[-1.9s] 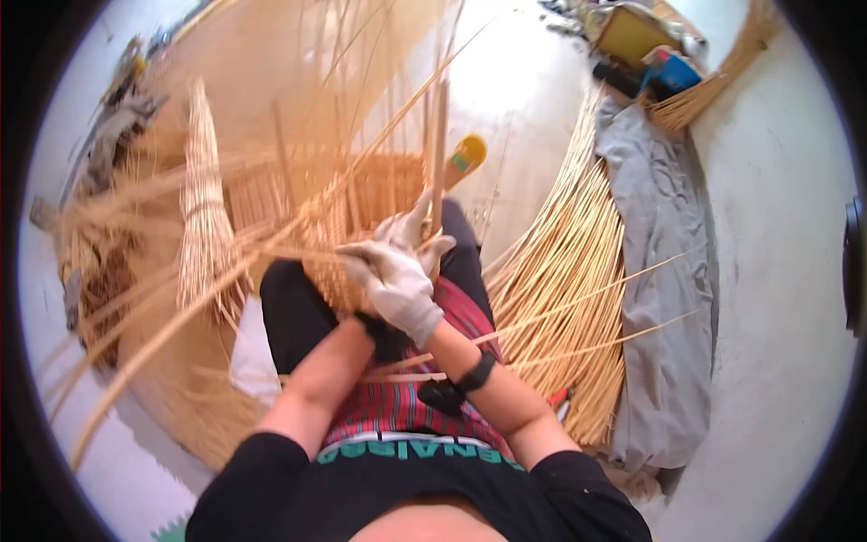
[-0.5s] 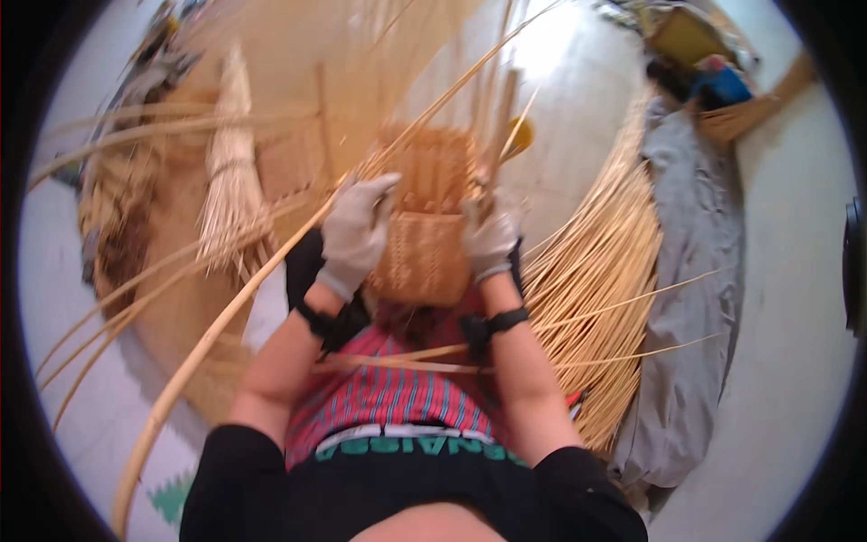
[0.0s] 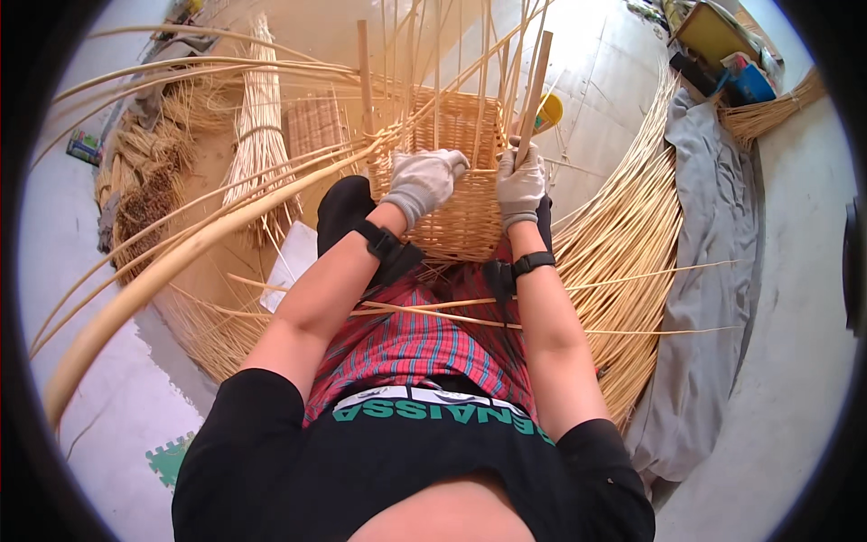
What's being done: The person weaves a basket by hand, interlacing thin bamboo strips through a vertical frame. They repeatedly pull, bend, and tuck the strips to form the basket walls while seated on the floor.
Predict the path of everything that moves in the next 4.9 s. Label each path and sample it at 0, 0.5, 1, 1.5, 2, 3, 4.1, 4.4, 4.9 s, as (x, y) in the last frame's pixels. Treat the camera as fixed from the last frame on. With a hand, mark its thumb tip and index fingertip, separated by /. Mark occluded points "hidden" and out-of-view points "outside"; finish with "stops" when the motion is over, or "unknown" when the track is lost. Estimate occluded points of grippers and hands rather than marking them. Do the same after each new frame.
long thin bamboo strip: (569, 289) (536, 273) (549, 203) (596, 211) (582, 216) (554, 193) (585, 158) stops
long thin bamboo strip: (481, 322) (481, 322) (481, 322) (481, 322) (481, 322) (481, 322) (567, 207) (545, 234) (539, 196)
left hand: (459, 172)/(461, 169) (398, 253)/(408, 238) (437, 232)/(438, 222) (398, 185)/(389, 146) (396, 178)/(396, 153) (467, 165)/(456, 176) (368, 175)/(369, 171) (363, 168)/(356, 159) (362, 176)/(355, 166)
right hand: (503, 155)/(517, 142) (490, 274)/(492, 272) (472, 215)/(481, 184) (595, 197)/(598, 196) (570, 201)/(573, 200) (566, 176)/(570, 163) (556, 191)/(566, 188) (537, 224)/(545, 225) (531, 197)/(536, 196)

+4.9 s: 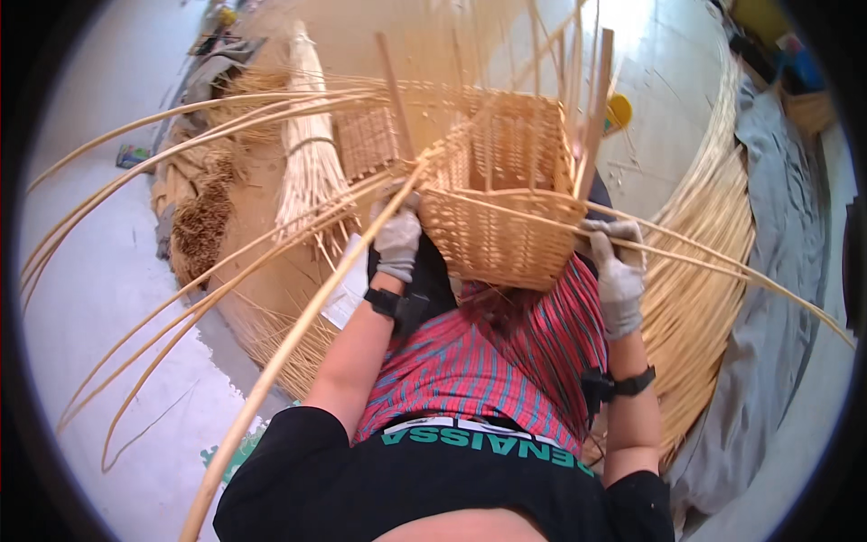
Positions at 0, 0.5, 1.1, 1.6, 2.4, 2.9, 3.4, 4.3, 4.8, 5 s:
partly woven rectangular basket: (501, 192) (515, 193) (515, 200) (518, 208) (534, 206) (521, 202) (530, 199) (528, 192) stops
long thin bamboo strip: (610, 240) (640, 218) (608, 171) (715, 238) hidden hidden hidden hidden hidden hidden
long thin bamboo strip: hidden hidden hidden hidden hidden (696, 329) (705, 291) (547, 204) (594, 301) (597, 311)
large gray cloth: (775, 285) (775, 285) (775, 285) (775, 285) (775, 285) (775, 285) (775, 285) (775, 285) (775, 285) (760, 398)
left hand: (419, 202)/(412, 191) (484, 177)/(481, 193) (499, 183)/(486, 198) (514, 179)/(499, 161) (544, 169)/(536, 178) (546, 171)/(533, 173) (564, 180)/(545, 186) (613, 341)/(611, 326) (608, 303)/(610, 295) (608, 316)/(613, 308)
right hand: (601, 240)/(607, 239) (609, 216)/(616, 209) (599, 150)/(611, 127) (654, 224)/(681, 218) (615, 346)/(620, 335) (648, 390)/(651, 388) (685, 368)/(680, 366) (559, 327)/(565, 296) (672, 439)/(684, 440) (676, 467)/(681, 467)

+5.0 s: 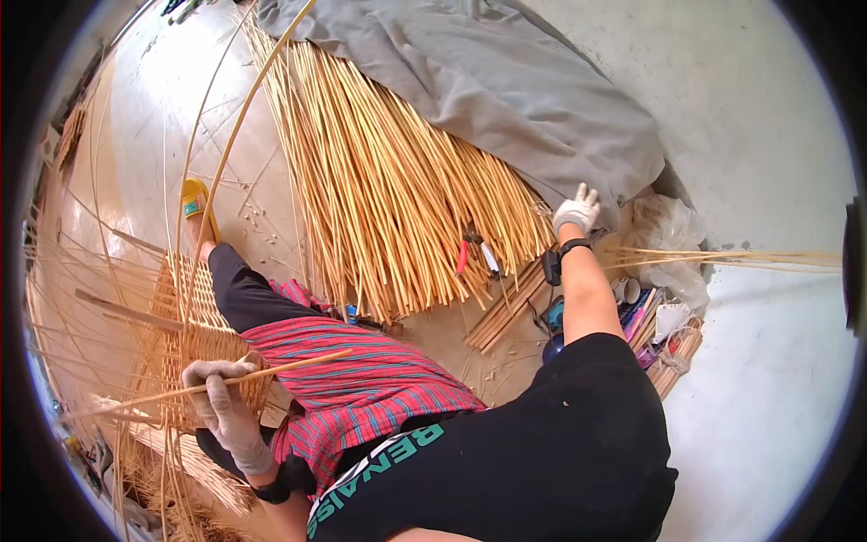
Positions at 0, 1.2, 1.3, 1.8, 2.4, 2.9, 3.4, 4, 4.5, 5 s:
long thin bamboo strip: (203, 388) (272, 311) (235, 314) (305, 508) (275, 516) (304, 512) (309, 502) (285, 485) (290, 474) (228, 438)
large gray cloth: (522, 88) (363, 93) stops
left hand: (212, 376)/(214, 364) (252, 404)/(242, 393) (224, 424)/(217, 417) (211, 460)/(206, 441) (184, 430)/(192, 413) (211, 449)/(212, 419) (219, 436)/(214, 413) (207, 415)/(215, 408) (198, 416)/(210, 407) (210, 399)/(202, 390)
right hand: (566, 207)/(572, 199) (246, 356)/(238, 354) (213, 353)/(220, 370) (279, 530)/(276, 520) (241, 528)/(238, 518) (278, 522)/(274, 510) (266, 513)/(262, 502) (252, 504)/(250, 494) (245, 501)/(238, 491) (197, 459)/(218, 457)

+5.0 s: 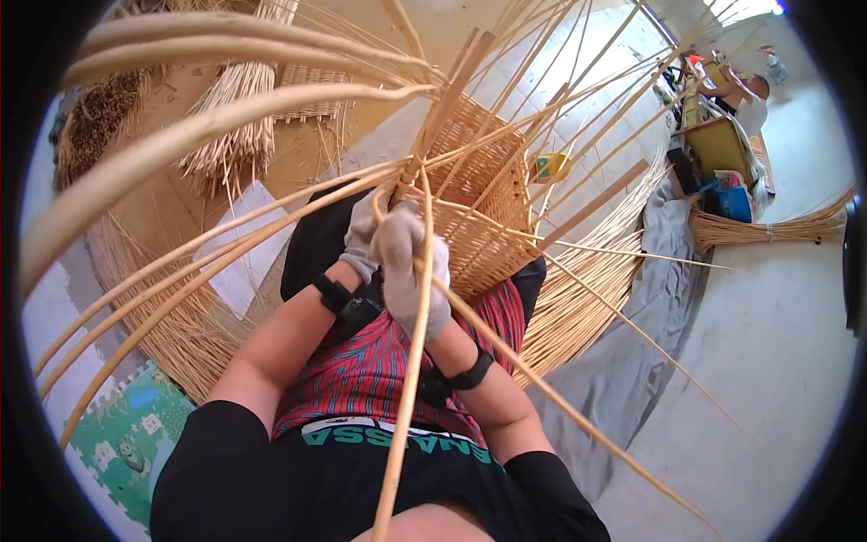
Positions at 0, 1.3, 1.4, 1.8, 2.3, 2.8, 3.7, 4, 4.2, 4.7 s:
partly woven rectangular basket: (474, 201) (475, 194) (475, 194) (469, 193) (464, 196) (473, 210) (462, 200) (475, 210) (487, 214) (481, 205)
long thin bamboo strip: (515, 359) (588, 286) (590, 287) (531, 310) (570, 133) (666, 288) (666, 271) (646, 303) stops
left hand: (406, 203)/(406, 182) (432, 213)/(437, 160) (435, 214)/(436, 160) (433, 210)/(425, 163) (428, 190)/(420, 152) (407, 182)/(394, 165) (506, 204)/(476, 192) (468, 225)/(463, 181) (392, 226)/(396, 195) (378, 219)/(379, 192)
right hand: (394, 229)/(385, 256) (478, 224)/(488, 234) (479, 224)/(488, 234) (457, 241)/(471, 222) (502, 157)/(538, 126) (540, 239)/(549, 238) (573, 256)/(577, 253) (559, 283)/(546, 284) (453, 191)/(482, 164) (441, 122)/(502, 148)

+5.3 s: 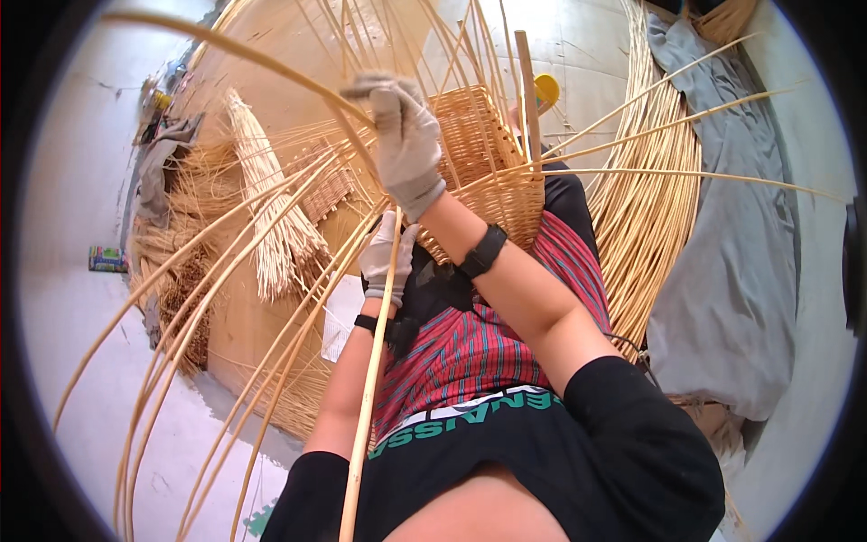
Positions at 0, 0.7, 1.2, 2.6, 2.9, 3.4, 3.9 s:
partly woven rectangular basket: (471, 173) (464, 182) (459, 182) (459, 178) (451, 182) (459, 180) (465, 179)
left hand: (410, 226)/(399, 225) (436, 188)/(443, 196) (447, 186)/(443, 203) (508, 180)/(505, 183) (527, 193)/(516, 143) (521, 194)/(523, 149) (427, 176)/(441, 177)
right hand: (355, 107)/(366, 81) (520, 168)/(537, 154) (467, 107)/(461, 85) (620, 126)/(624, 112) (610, 118)/(616, 102) (586, 173)/(607, 145) (502, 195)/(519, 165)

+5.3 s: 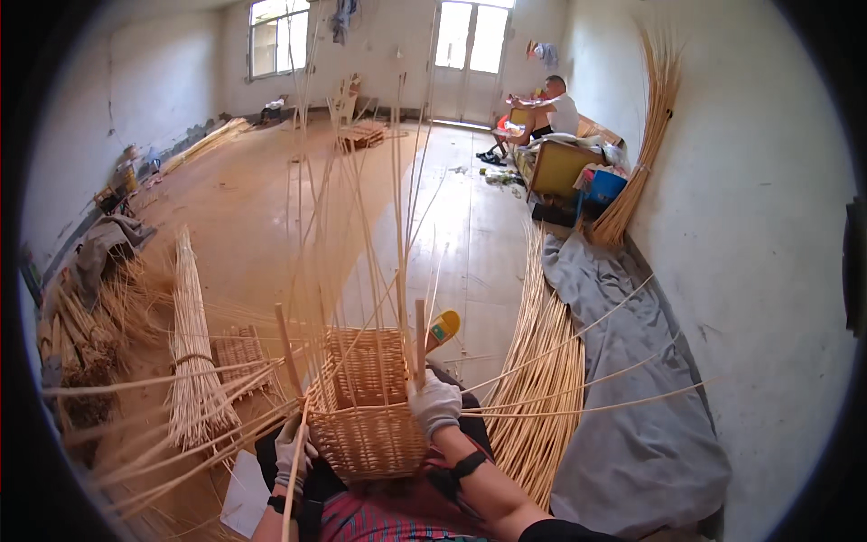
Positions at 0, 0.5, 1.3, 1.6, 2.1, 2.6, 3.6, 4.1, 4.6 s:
left hand: (304, 426)/(302, 415) (312, 430)/(302, 418) (298, 441)/(293, 438) (308, 459)/(298, 429) (288, 453)/(291, 440) (345, 422)/(326, 400) (335, 432)/(329, 419) (385, 401)/(375, 412) (327, 441)/(313, 416)
right hand: (409, 383)/(420, 371) (410, 391)/(420, 384) (348, 450)/(349, 429) outside/(307, 530) (424, 375)/(397, 393) (413, 399)/(414, 390) (457, 409)/(461, 404) (426, 362)/(424, 342) (316, 366)/(361, 351)

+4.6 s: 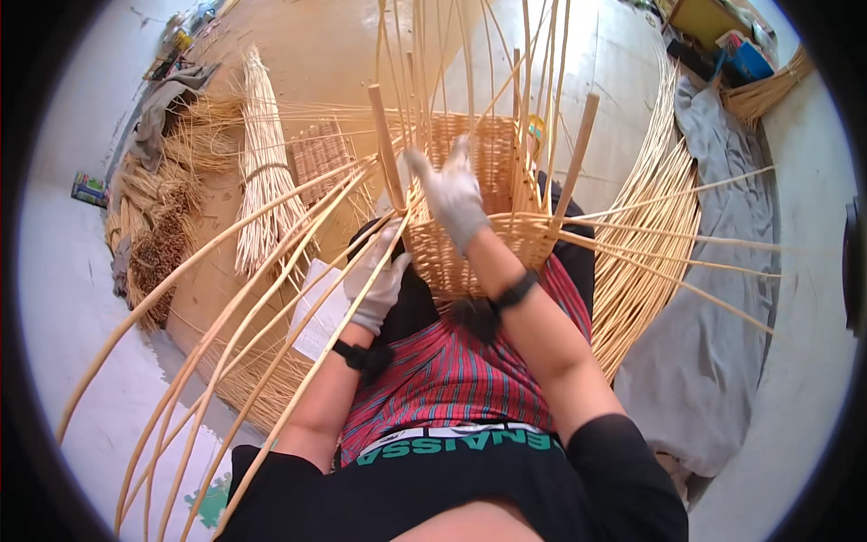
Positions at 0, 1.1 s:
left hand: (414, 252)/(401, 220) (428, 252)/(423, 222)
right hand: (413, 156)/(474, 140) (495, 209)/(477, 215)

